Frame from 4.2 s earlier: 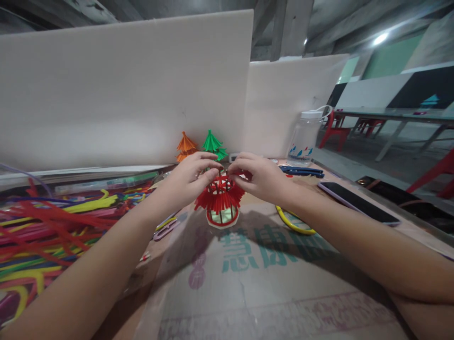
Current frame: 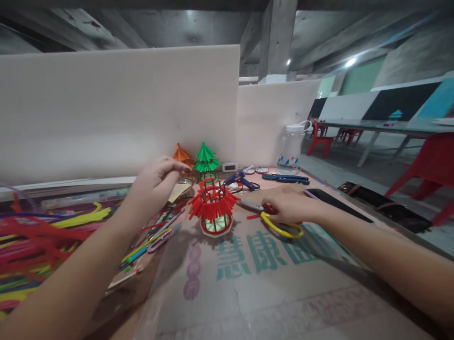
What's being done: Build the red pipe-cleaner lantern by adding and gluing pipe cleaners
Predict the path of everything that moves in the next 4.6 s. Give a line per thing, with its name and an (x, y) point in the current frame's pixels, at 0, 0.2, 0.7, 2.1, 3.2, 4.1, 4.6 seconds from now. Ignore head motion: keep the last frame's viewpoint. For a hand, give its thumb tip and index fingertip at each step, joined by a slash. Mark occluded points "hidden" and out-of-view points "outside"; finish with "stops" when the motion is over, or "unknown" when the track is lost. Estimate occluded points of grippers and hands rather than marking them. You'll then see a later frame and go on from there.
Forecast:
red pipe-cleaner lantern: (214, 207) (214, 207) (214, 206) (210, 200) stops
blue hot glue gun: (240, 178) (240, 178) (236, 179) (238, 185) (243, 185) (248, 181) (251, 178)
left hand: (179, 170)/(188, 173) (187, 185)/(186, 178) (211, 230)/(209, 203) (202, 217)/(201, 206) (202, 217)/(202, 206) (203, 216)/(202, 205) (203, 215)/(203, 203)

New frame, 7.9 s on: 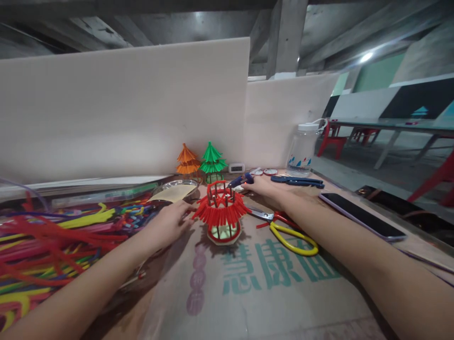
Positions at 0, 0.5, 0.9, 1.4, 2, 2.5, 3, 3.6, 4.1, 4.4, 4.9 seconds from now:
left hand: (194, 218)/(196, 214) (196, 177)/(195, 168) (215, 176)/(214, 157) (220, 184)/(221, 169) (215, 184)/(214, 186) (211, 183)/(211, 187) (212, 185)/(213, 189) (218, 197)/(216, 184) (222, 202)/(217, 204) stops
right hand: (241, 186)/(244, 185) (261, 173)/(261, 173) (213, 176)/(207, 173) (220, 184)/(221, 189) (223, 181)/(227, 185) (226, 180)/(225, 181) (230, 177)/(225, 184) (224, 180)/(222, 185) (220, 185)/(222, 189) (221, 189)/(222, 190) (220, 190)/(220, 192)

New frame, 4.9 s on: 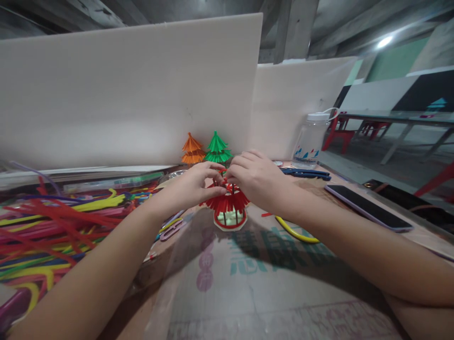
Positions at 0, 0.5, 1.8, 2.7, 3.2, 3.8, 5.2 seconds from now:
left hand: (230, 189)/(223, 191) (231, 189)/(223, 191) (227, 180)/(225, 183) (228, 181)/(227, 185) (225, 191)/(224, 179) (230, 189)/(228, 191) (211, 180)/(211, 176)
right hand: (228, 178)/(229, 180) (227, 180)/(229, 181) (234, 189)/(231, 193) (232, 189)/(231, 193) (241, 173)/(236, 175) (233, 180)/(222, 182) (252, 188)/(245, 192)

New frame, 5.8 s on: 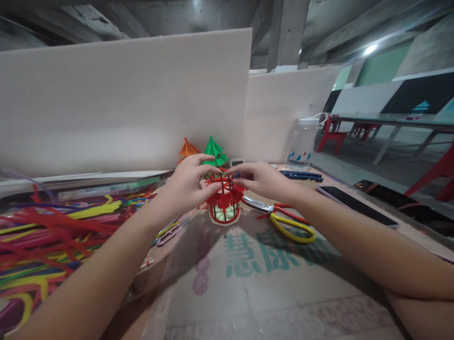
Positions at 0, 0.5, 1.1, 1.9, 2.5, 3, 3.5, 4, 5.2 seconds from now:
red pipe cleaner piece: (266, 215) (266, 215) (266, 215) (245, 238) (230, 162) (232, 172) (223, 175) (222, 181) (221, 183)
left hand: (219, 182)/(221, 176) (222, 183)/(223, 183) (213, 172)/(214, 169) (225, 197)/(216, 166) (209, 201)/(217, 167) (207, 181)/(211, 177) (217, 175)/(217, 179) (220, 192)/(219, 188) (216, 184)/(218, 189)
right hand: (233, 180)/(225, 176) (236, 180)/(225, 182) (250, 178)/(251, 182) (246, 234)/(242, 239) (236, 162)/(228, 166) (238, 171)/(231, 176) (232, 176)/(223, 177) (232, 178)/(225, 181) (232, 181)/(222, 184)

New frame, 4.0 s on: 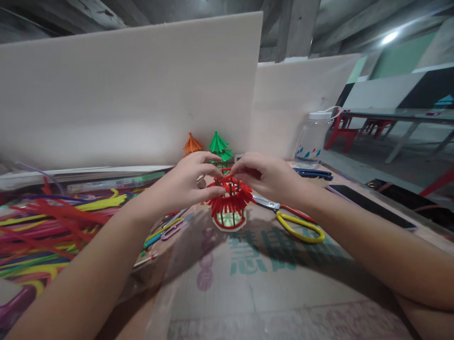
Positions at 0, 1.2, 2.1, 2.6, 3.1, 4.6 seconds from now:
red pipe cleaner piece: (228, 177) (227, 180) (226, 181) (226, 181) (227, 180) (243, 172)
left hand: (226, 188)/(224, 184) (221, 180)/(223, 185) (219, 187)/(223, 186) (220, 181)/(221, 186) (221, 180)/(220, 186) (232, 175)/(235, 177)

